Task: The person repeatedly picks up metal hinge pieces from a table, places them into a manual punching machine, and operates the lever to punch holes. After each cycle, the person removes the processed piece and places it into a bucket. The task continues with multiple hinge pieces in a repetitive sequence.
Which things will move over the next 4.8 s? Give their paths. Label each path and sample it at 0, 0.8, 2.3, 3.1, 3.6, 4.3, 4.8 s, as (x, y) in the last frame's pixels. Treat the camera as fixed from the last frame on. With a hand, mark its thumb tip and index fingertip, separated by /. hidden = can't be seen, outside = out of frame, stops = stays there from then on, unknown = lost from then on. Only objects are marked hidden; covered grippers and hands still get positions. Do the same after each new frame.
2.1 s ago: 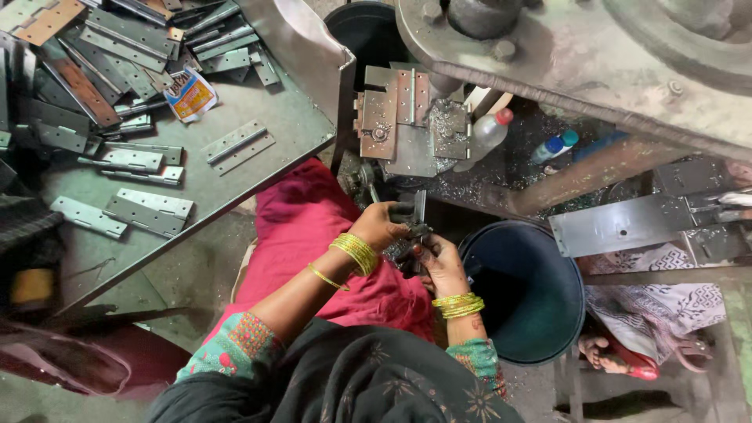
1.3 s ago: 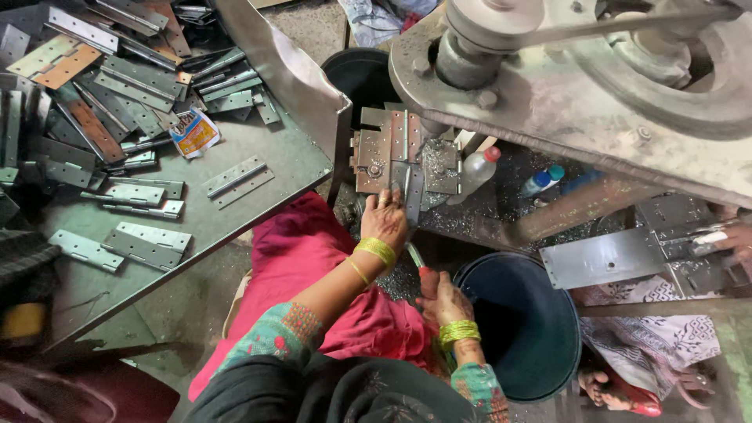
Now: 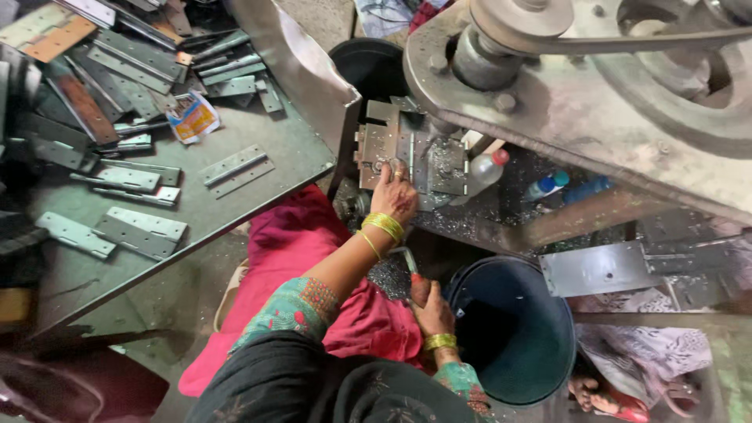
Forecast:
metal crank lever with red handle: (415, 273) (409, 272) (416, 258) (407, 263) (413, 260) (405, 260) (405, 259)
steel hinge: (410, 159) (407, 130) (403, 157) (401, 146) (401, 132) (401, 126) (398, 114)
left hand: (410, 192)/(399, 196) (403, 155)/(400, 143) (404, 188)/(396, 180) (405, 177)/(400, 171) (402, 171)/(402, 152) (399, 165)/(401, 148) (404, 145)/(401, 130)
right hand: (406, 298)/(432, 274) (405, 302)/(428, 281) (413, 291)/(431, 272) (401, 292)/(430, 270) (408, 290)/(432, 268) (399, 291)/(423, 274) (395, 286)/(419, 268)

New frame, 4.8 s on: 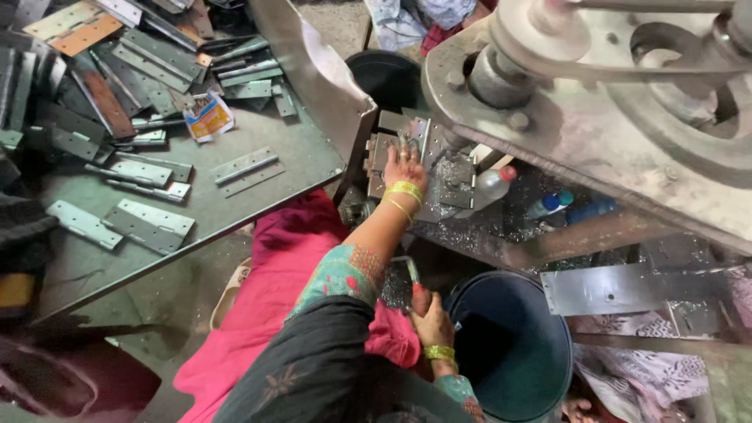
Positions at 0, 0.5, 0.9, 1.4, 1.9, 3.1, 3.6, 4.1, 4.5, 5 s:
metal crank lever with red handle: (415, 280) (422, 275) (421, 273) (418, 275) (417, 280) (427, 271) stops
open steel hinge: (248, 172) (260, 168) (269, 177) (416, 195) (418, 182) (423, 149) (423, 146) (423, 144) (421, 148) (419, 204)
left hand: (420, 169)/(417, 154) (251, 172)/(242, 157) (263, 184)/(258, 169) (415, 217)/(413, 197) (413, 206)/(415, 186) (418, 171)/(414, 159) (417, 160)/(413, 145) (415, 159)/(411, 154) (411, 182)/(410, 171) (411, 221)/(419, 208)
right hand: (404, 307)/(429, 289) (414, 311)/(437, 296) (413, 308)/(436, 292) (410, 306)/(436, 289) (409, 308)/(434, 293) (420, 306)/(445, 292) (415, 303)/(438, 292) (415, 302)/(438, 288) (420, 299)/(443, 285) (418, 302)/(440, 292)

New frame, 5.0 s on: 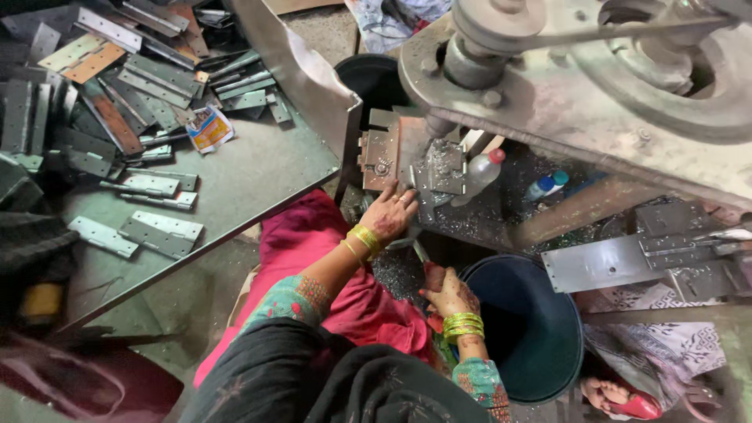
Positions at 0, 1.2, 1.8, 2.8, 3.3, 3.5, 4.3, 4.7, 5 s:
open steel hinge: (414, 194) (413, 174) (415, 149) (415, 132) stops
shiny steel hinge: (160, 200) (160, 200) (160, 200) (160, 200) (160, 200) (185, 197) (268, 198) (413, 235) (422, 252)
folded grey hinge: (169, 180) (169, 180) (169, 180) (169, 180) (169, 180) (188, 178) (243, 163) stops
folded silver hinge: (145, 184) (145, 184) (145, 184) (145, 184) (145, 184) (161, 184) (185, 188) stops
left hand: (408, 212)/(415, 198) (409, 193)/(407, 185) (410, 180)/(407, 174) (414, 155)/(409, 138) (294, 178)/(297, 167) (173, 173)/(172, 154) (280, 184)/(281, 177) (409, 235)/(404, 221) (410, 236)/(409, 222)
right hand: (422, 292)/(443, 280) (418, 294)/(442, 276) (423, 293)/(445, 280) (416, 295)/(441, 278) (422, 295)/(444, 279) (431, 295)/(454, 278) (425, 277)/(443, 252) (407, 258)/(424, 236) (432, 258)/(432, 243)

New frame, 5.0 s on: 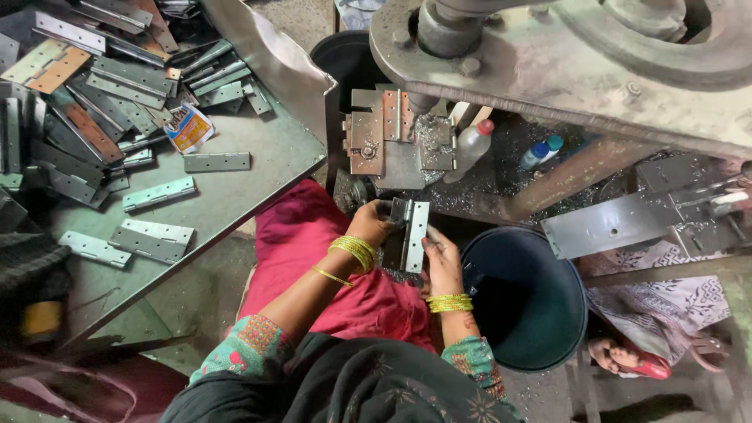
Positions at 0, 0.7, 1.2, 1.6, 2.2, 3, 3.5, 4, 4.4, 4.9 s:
shiny steel hinge: (410, 235) (402, 164) (401, 156) (402, 151) (402, 125) (400, 113) (398, 116) (401, 164) (407, 166) (405, 153)
left hand: (399, 219)/(397, 205) (399, 196)/(396, 174) (400, 183)/(399, 161) (402, 173)/(397, 171) (403, 155)/(397, 146) (402, 138)/(397, 125) (396, 152)/(394, 132) (430, 164)/(424, 154) (403, 192)/(401, 167) (397, 169)/(396, 150)
right hand: (423, 240)/(422, 224) (427, 269)/(443, 254) (423, 271)/(447, 258) (424, 269)/(443, 256) (424, 273)/(446, 260) (424, 272)/(449, 250) (424, 265)/(446, 251) (420, 267)/(447, 248) (424, 265)/(447, 250) (420, 271)/(444, 254)

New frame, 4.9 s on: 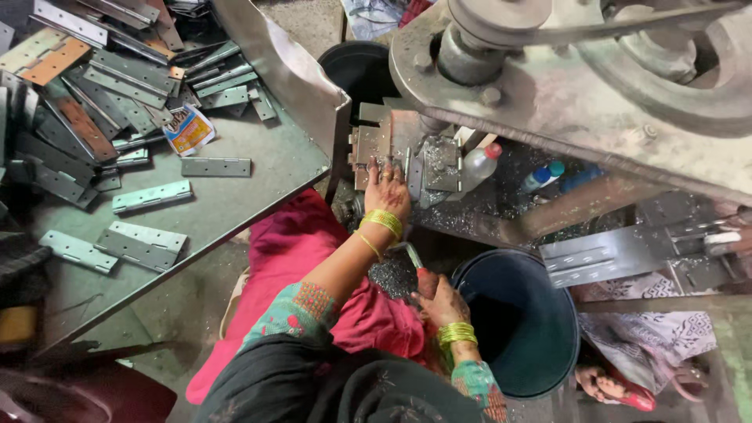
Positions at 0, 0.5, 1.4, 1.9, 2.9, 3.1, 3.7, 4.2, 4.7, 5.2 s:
metal crank lever with red handle: (418, 264) (419, 264) (414, 267) (413, 267) (427, 256) (428, 257) (423, 258) (372, 230) (417, 264) (423, 255)
shiny steel hinge: (407, 173) (406, 159) (404, 156) (406, 143) (409, 131) stops
dark grey steel hinge: (136, 249) (136, 249) (136, 249) (136, 249) (151, 250) (145, 240) (203, 226) (422, 248) (412, 201) (408, 170)
folded silver hinge: (149, 234) (149, 234) (149, 234) (149, 234) (149, 234) (170, 243) (167, 232) stops
left hand: (397, 188)/(397, 168) (407, 189)/(398, 186) (402, 187)/(394, 176) (406, 176)/(399, 164) (172, 217)/(117, 207) (153, 231)/(125, 227) (197, 226)/(199, 211) (417, 258)/(416, 244) (397, 197)/(396, 175) (404, 199)/(400, 190)
right hand: (414, 293)/(439, 276) (416, 294)/(443, 274) (407, 293)/(434, 274) (406, 295)/(428, 276) (424, 290)/(448, 275) (425, 290)/(450, 273) (422, 286)/(444, 267) (420, 274)/(428, 249) (427, 277)/(443, 257) (424, 289)/(439, 280)

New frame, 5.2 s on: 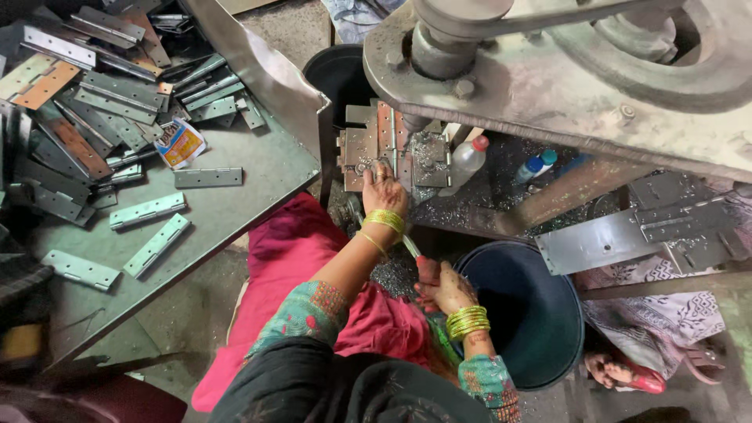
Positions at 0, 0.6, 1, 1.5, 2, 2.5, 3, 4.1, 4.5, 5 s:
dark grey steel hinge: (395, 168) (393, 156) (393, 155) (395, 154) (396, 144) (388, 132) (403, 201) (397, 171) (394, 154) (395, 142)
left hand: (394, 198)/(389, 189) (396, 182)/(388, 170) (394, 184)/(388, 172) (396, 181)/(387, 167) (396, 167)/(394, 151) (390, 152)/(386, 141) (402, 210)/(409, 196) (398, 195)/(393, 182) (398, 180)/(391, 163) (399, 174)/(399, 161)

